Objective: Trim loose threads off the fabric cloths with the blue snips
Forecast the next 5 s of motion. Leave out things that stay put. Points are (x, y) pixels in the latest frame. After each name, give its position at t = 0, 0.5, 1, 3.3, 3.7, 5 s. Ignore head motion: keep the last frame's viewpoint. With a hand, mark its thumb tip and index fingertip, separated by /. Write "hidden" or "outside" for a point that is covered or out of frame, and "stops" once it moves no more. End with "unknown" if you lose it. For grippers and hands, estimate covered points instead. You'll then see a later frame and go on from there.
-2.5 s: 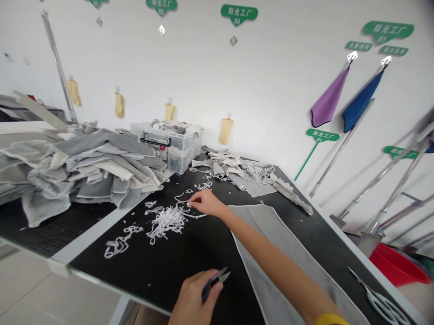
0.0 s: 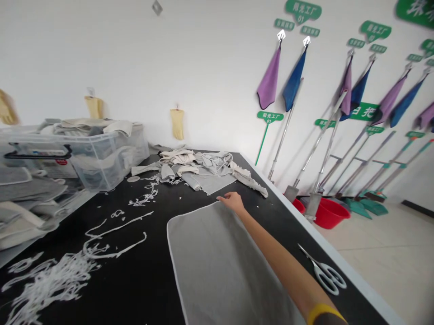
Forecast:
blue thread snips: hidden hidden (173, 262) (220, 192) (211, 195) hidden
gray cloth with white edging: (227, 269) (223, 261) (236, 263) (223, 254) (226, 269) (226, 269)
short white thread: hidden (222, 196) (234, 186) (232, 188) (233, 185) (35, 280)
right hand: (220, 198)/(224, 197) (222, 191)/(221, 194) (232, 178)/(232, 181) (229, 178)/(230, 180) (233, 174)/(233, 176) (59, 267)/(34, 284)

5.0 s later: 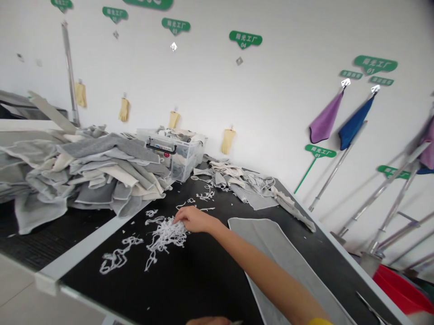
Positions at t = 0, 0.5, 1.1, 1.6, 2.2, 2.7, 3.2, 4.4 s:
blue thread snips: hidden hidden outside outside (220, 307) (222, 303) (217, 305) (217, 305)
gray cloth with white edging: (288, 269) (288, 269) (288, 269) (288, 269) (288, 269) (288, 269) (291, 293) (266, 257)
right hand: (184, 221)/(173, 226) (196, 217)/(184, 218) (202, 207)/(192, 206) (327, 321)/(314, 296) outside outside outside (301, 255)/(294, 242)

